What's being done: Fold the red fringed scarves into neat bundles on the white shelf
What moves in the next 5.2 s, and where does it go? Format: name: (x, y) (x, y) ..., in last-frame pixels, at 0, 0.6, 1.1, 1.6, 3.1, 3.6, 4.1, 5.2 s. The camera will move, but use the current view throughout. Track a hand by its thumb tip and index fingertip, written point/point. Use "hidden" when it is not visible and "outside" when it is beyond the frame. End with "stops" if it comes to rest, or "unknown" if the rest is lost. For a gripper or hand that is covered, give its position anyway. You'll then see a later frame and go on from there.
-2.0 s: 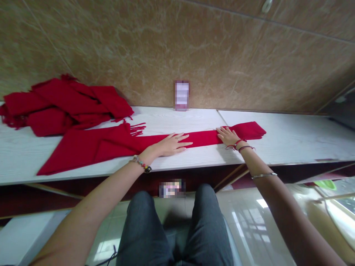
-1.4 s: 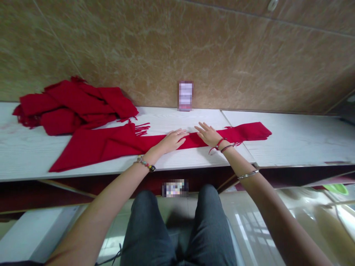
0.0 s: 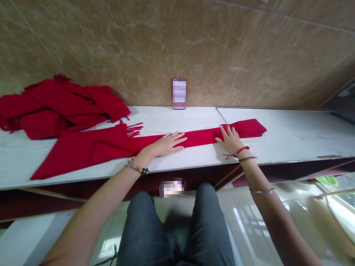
red fringed scarf: (155, 143) (156, 143) (154, 144) (153, 144) (156, 145) (168, 143) (178, 141) (162, 145)
left hand: (183, 148)/(187, 139) (183, 145)/(186, 139) (181, 146)/(179, 134) (181, 145)/(177, 132) (108, 140)/(104, 132) (159, 145)/(163, 137) (148, 133)/(152, 123) unknown
right hand: (214, 139)/(219, 129) (203, 139)/(203, 129) (194, 138)/(192, 130) (188, 139)/(188, 130) (183, 137)/(180, 129) (233, 132)/(231, 128) (233, 129)/(233, 121) (179, 141)/(175, 135)

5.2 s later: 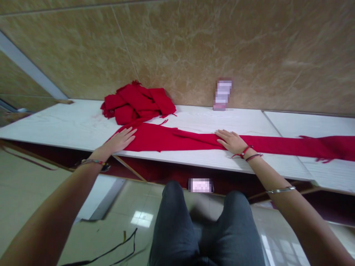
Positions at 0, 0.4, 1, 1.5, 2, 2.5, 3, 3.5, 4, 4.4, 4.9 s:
red fringed scarf: (200, 141) (199, 141) (205, 140) (200, 140) (200, 141) (199, 141) (204, 140) (206, 140) (206, 140) (213, 140) (214, 141)
right hand: (218, 140)/(214, 133) (216, 146)/(213, 140) (223, 143)/(218, 141) (221, 146)/(209, 142) (219, 148)/(208, 144) (216, 147)/(209, 139) (214, 141)/(212, 132) (241, 144)/(236, 135) (269, 140)/(263, 135) (261, 143)/(255, 135) (287, 141)/(281, 134)

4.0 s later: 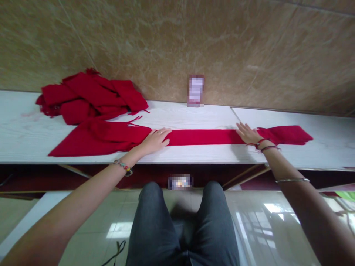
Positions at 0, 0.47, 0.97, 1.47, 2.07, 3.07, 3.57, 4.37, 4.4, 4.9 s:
red fringed scarf: (182, 137) (189, 136) (190, 137) (190, 137) (191, 137) (176, 138) (182, 137) (182, 137) (182, 136) (185, 137)
left hand: (169, 140)/(172, 131) (189, 140)/(189, 131) (188, 139)/(189, 131) (188, 139)/(188, 131) (189, 139)/(188, 131) (155, 138)/(157, 130) (173, 137)/(174, 128) (168, 137)/(171, 130) (167, 136)/(170, 129) (182, 138)/(184, 130)
right hand: (236, 133)/(231, 129) (230, 136)/(225, 129) (249, 133)/(245, 127) (260, 139)/(255, 137) (223, 144)/(221, 135) (178, 144)/(178, 134) (202, 140)/(200, 131) (248, 137)/(249, 130) (249, 137)/(249, 130) (246, 142)/(242, 139)

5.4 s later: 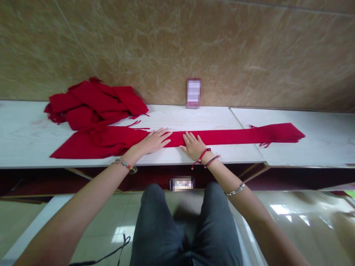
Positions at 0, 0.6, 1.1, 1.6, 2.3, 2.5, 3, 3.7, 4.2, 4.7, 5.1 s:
red fringed scarf: (177, 139) (175, 140) (176, 141) (179, 141) (178, 140) (177, 141) (177, 141) (173, 140) (172, 140) stops
left hand: (168, 141)/(171, 134) (130, 133)/(134, 126) (101, 139)/(98, 135) (80, 143)/(69, 138) (92, 133)/(93, 130) (104, 130)/(109, 130) (101, 130)/(100, 128) (33, 118)/(35, 117) (97, 134)/(107, 124) (112, 140)/(120, 139) (109, 146)/(120, 144)
right hand: (180, 146)/(183, 135) (153, 148)/(155, 136) (157, 150)/(156, 140) (159, 149)/(155, 142) (159, 149)/(155, 142) (158, 149)/(155, 142) (158, 149)/(155, 142) (159, 149)/(156, 141) (159, 149)/(155, 143) (182, 143)/(178, 142) (184, 144)/(177, 144)

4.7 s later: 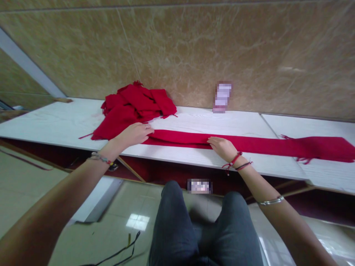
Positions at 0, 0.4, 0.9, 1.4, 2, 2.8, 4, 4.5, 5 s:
red fringed scarf: (197, 140) (197, 141) (193, 141) (197, 141) (196, 141) (193, 141) (165, 137) stops
left hand: (148, 135)/(153, 135) (145, 140)/(153, 139) (180, 137)/(185, 133) (187, 145)/(192, 138) (184, 142)/(188, 137) (215, 145)/(218, 139) (201, 143)/(206, 137) (200, 140)/(204, 138) (202, 142)/(208, 134)
right hand: (209, 145)/(204, 143) (211, 147)/(203, 145) (203, 148)/(198, 141) (235, 145)/(232, 137) (267, 148)/(265, 140) (308, 141)/(314, 140) (220, 148)/(216, 139) (224, 147)/(220, 141) (221, 148)/(216, 143)

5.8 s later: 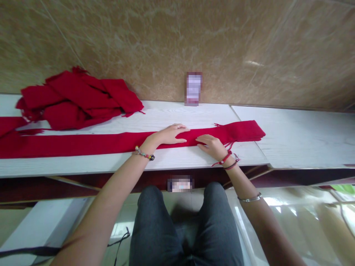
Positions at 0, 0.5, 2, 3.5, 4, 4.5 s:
left hand: (186, 140)/(190, 131) (185, 145)/(186, 142) (186, 147)/(187, 146) (187, 148)/(188, 130) (186, 134)/(185, 132) (197, 132)/(197, 131)
right hand: (199, 144)/(194, 141) (200, 142)/(195, 142) (204, 145)/(201, 146) (204, 139)/(202, 132) (202, 145)/(200, 146) (206, 143)/(205, 144)

